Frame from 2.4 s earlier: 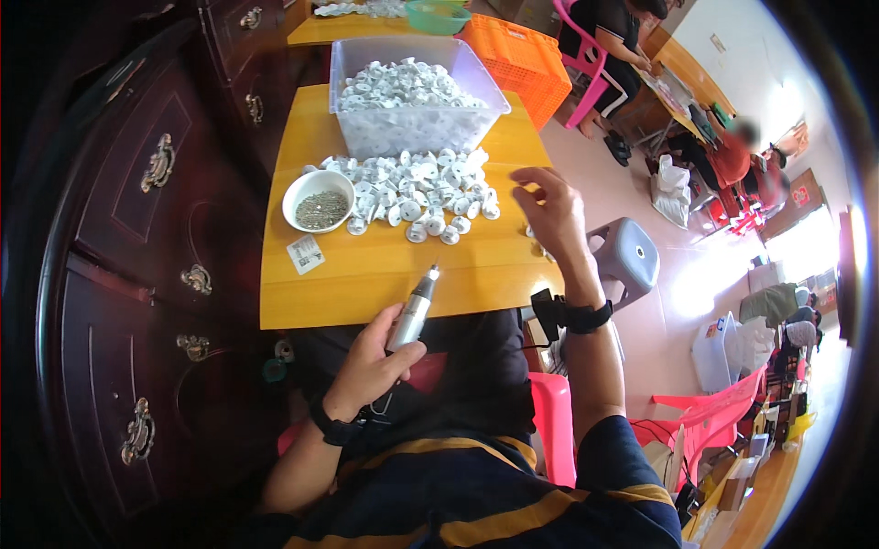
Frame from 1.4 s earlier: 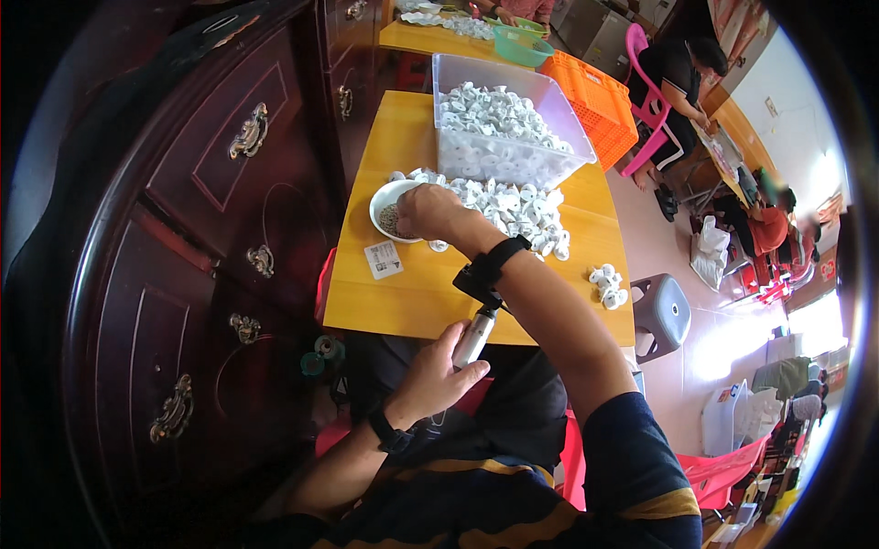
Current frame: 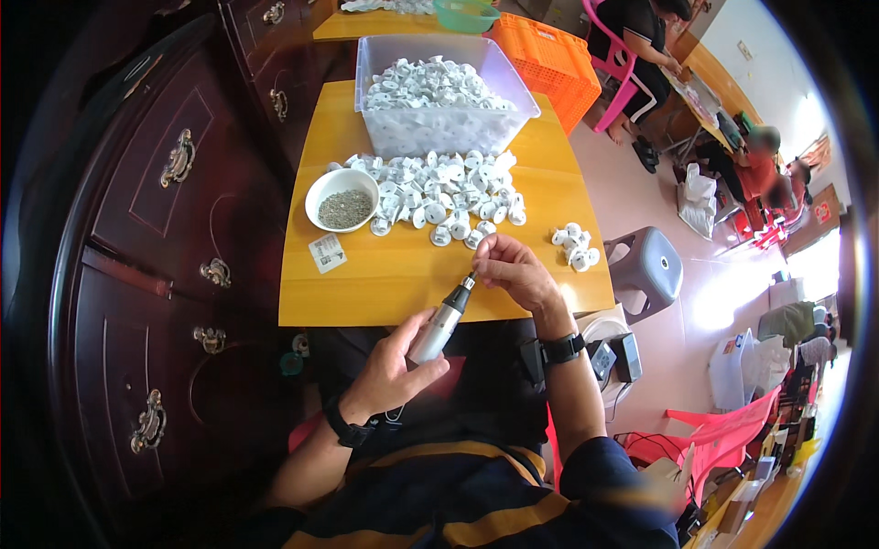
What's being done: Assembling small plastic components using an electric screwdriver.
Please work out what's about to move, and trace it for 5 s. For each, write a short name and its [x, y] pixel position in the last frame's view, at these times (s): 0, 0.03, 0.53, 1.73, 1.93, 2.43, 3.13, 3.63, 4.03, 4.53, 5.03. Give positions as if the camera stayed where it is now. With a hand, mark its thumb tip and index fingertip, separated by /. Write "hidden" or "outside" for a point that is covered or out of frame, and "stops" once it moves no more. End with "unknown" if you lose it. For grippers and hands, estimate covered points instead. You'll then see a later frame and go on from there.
silver electric screwdriver: [441, 325] [441, 325] [439, 326] [429, 322] [420, 313] [427, 315] [438, 329] stops
white round plastic part: [474, 239] [474, 239] [474, 239] [471, 239] [470, 239] [488, 243] [486, 263] [482, 266] [480, 266] stops
tiny metal screw: [475, 270] [476, 269] [476, 271] [466, 258] [452, 245] [460, 247] [474, 270] hidden hidden hidden hidden
left hand: [446, 365]/[439, 316] [445, 366]/[438, 317] [445, 366]/[437, 318] [438, 359]/[429, 308] [430, 349]/[419, 301] [434, 350]/[422, 302] [444, 364]/[433, 317] [445, 362]/[432, 317] [445, 362]/[432, 317] [444, 360]/[433, 319] [443, 355]/[437, 319]
right hand: [479, 263]/[482, 255] [478, 264]/[481, 256] [483, 266]/[483, 256] [479, 254]/[475, 244] [470, 251]/[477, 234] [478, 249]/[484, 238] [480, 268]/[476, 252] [474, 271]/[473, 260] stops

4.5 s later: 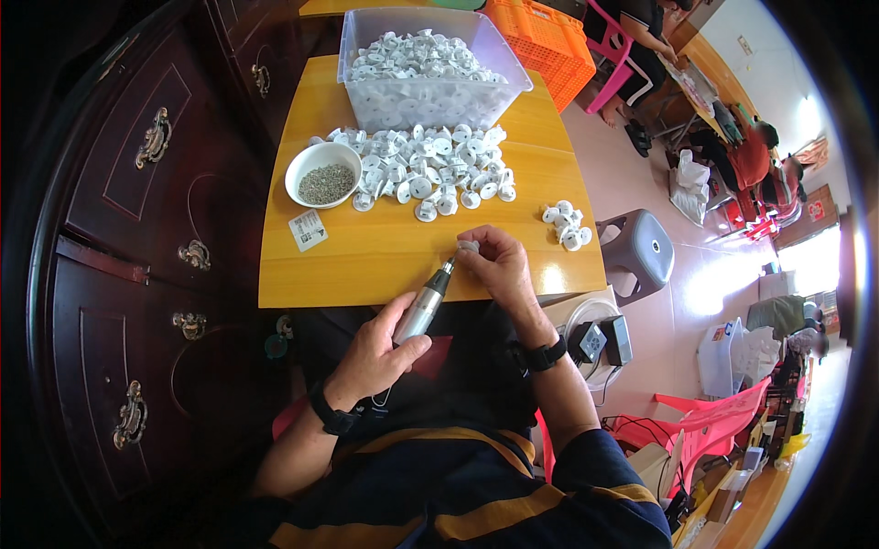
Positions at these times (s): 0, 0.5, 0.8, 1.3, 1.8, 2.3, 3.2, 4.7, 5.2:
tiny metal screw: hidden hidden hidden hidden hidden hidden hidden [461, 250] [459, 226]
left hand: [430, 342]/[420, 298] [429, 337]/[424, 298] [427, 337]/[423, 298] [429, 336]/[421, 294] [428, 335]/[413, 288] [431, 327]/[408, 281] [425, 330]/[407, 286] [429, 347]/[419, 297] [427, 338]/[416, 285]
right hand: [460, 250]/[460, 241] [458, 252]/[457, 242] [461, 246]/[460, 236] [561, 206]/[560, 192] [363, 187]/[356, 179] [334, 187]/[339, 181] [325, 174]/[327, 174] [469, 241]/[465, 233] [476, 217]/[470, 207]

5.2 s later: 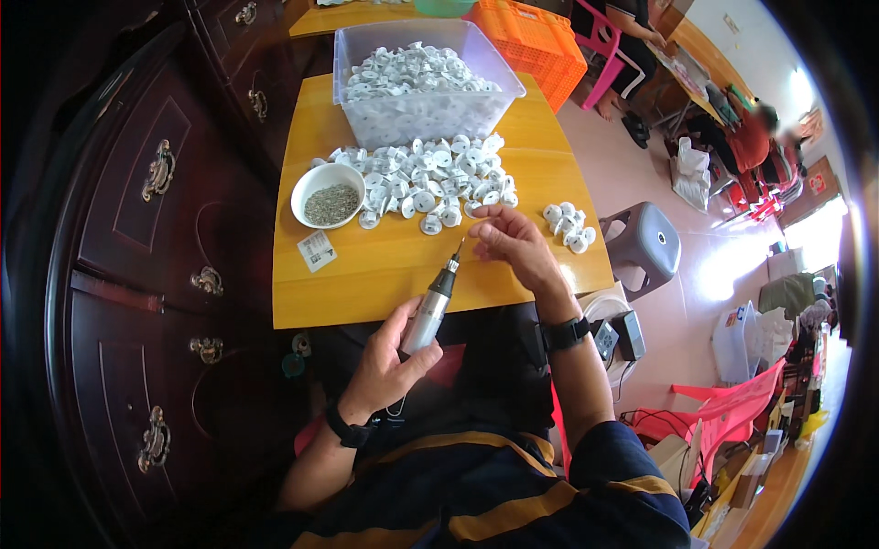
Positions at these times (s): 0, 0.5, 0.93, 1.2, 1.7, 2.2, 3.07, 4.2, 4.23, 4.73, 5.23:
white round plastic part: [472, 207] [477, 216] [480, 242] [479, 246] [474, 249] [471, 252] [470, 254] [506, 234] [515, 232] hidden hidden
right hand: [481, 227]/[474, 217] [475, 218]/[479, 201] [477, 243]/[473, 235] [476, 247]/[472, 239] [474, 253]/[468, 239] [468, 255]/[465, 243] [467, 258]/[465, 244] [504, 235]/[504, 226] [513, 231]/[515, 224] [470, 194]/[471, 184] [353, 202]/[353, 187]

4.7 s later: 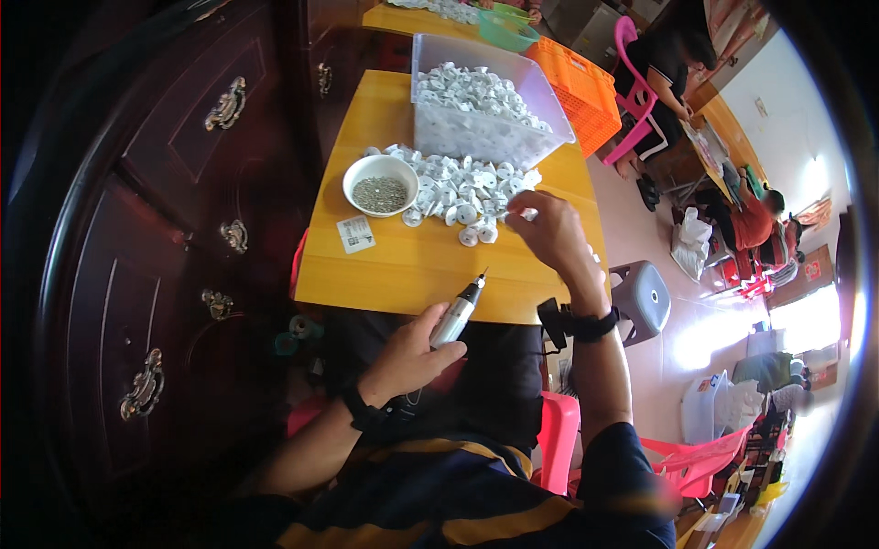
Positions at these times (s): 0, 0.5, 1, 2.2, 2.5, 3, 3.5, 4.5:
white round plastic part: [488, 233] [488, 233] [488, 233] [488, 233] [488, 233] [488, 233] [488, 233] [503, 265]
right hand: [513, 218]/[515, 209] [395, 198]/[397, 184] [402, 187]/[403, 181] [504, 256]/[500, 255] [504, 260]/[505, 257] [503, 263]/[502, 260] [505, 244]/[501, 239] [496, 266]/[494, 258]

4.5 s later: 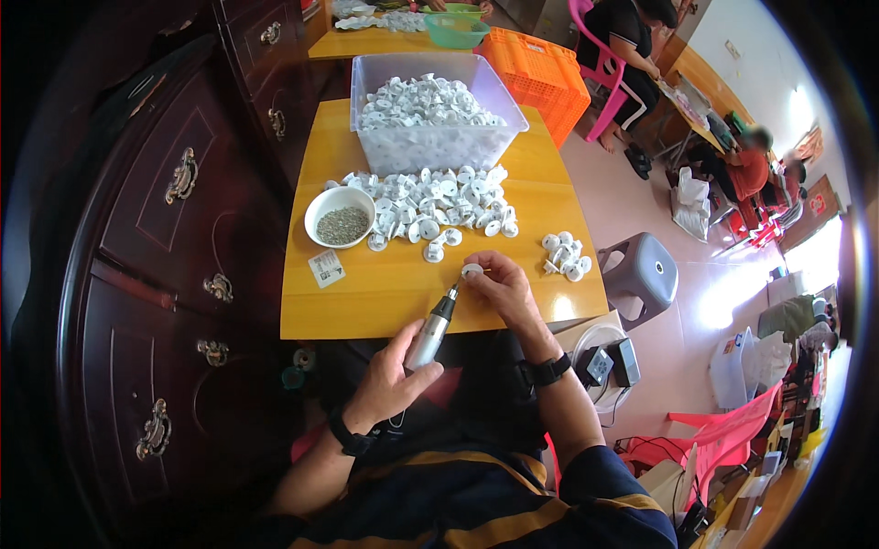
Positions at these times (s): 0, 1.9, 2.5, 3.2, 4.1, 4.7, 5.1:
white round plastic part: [472, 272] [468, 279] [504, 273] [543, 267] stops
right hand: [469, 273]/[467, 266] [464, 282]/[461, 274] [512, 236]/[510, 222] [352, 231]/[356, 220] [344, 217]/[348, 215] [472, 244]/[465, 240] [468, 261]/[466, 260]

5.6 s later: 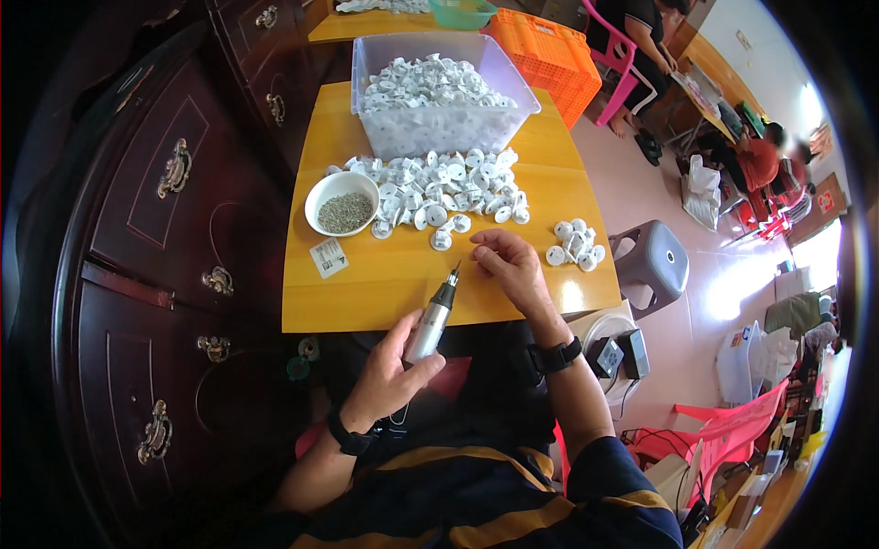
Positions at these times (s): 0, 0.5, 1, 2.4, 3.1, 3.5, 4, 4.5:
silver electric screwdriver: [430, 324] [433, 324] [433, 326] [416, 306] [434, 327] stops
white round plastic part: [441, 240] [441, 240] [441, 240] [446, 245] [477, 261] stops
tiny metal screw: hidden [474, 254] [464, 264] [436, 240] [465, 268] hidden hidden hidden
left hand: [443, 358]/[429, 314] [444, 360]/[432, 313] [446, 360]/[432, 311] [430, 339]/[416, 296] [445, 361]/[432, 318] stops
right hand: [477, 250]/[475, 245] [476, 248]/[474, 250] [470, 258]/[470, 254] [443, 246]/[450, 236] [475, 264]/[474, 253] [473, 266]/[472, 257] [471, 266]/[471, 259] [469, 273]/[470, 264]

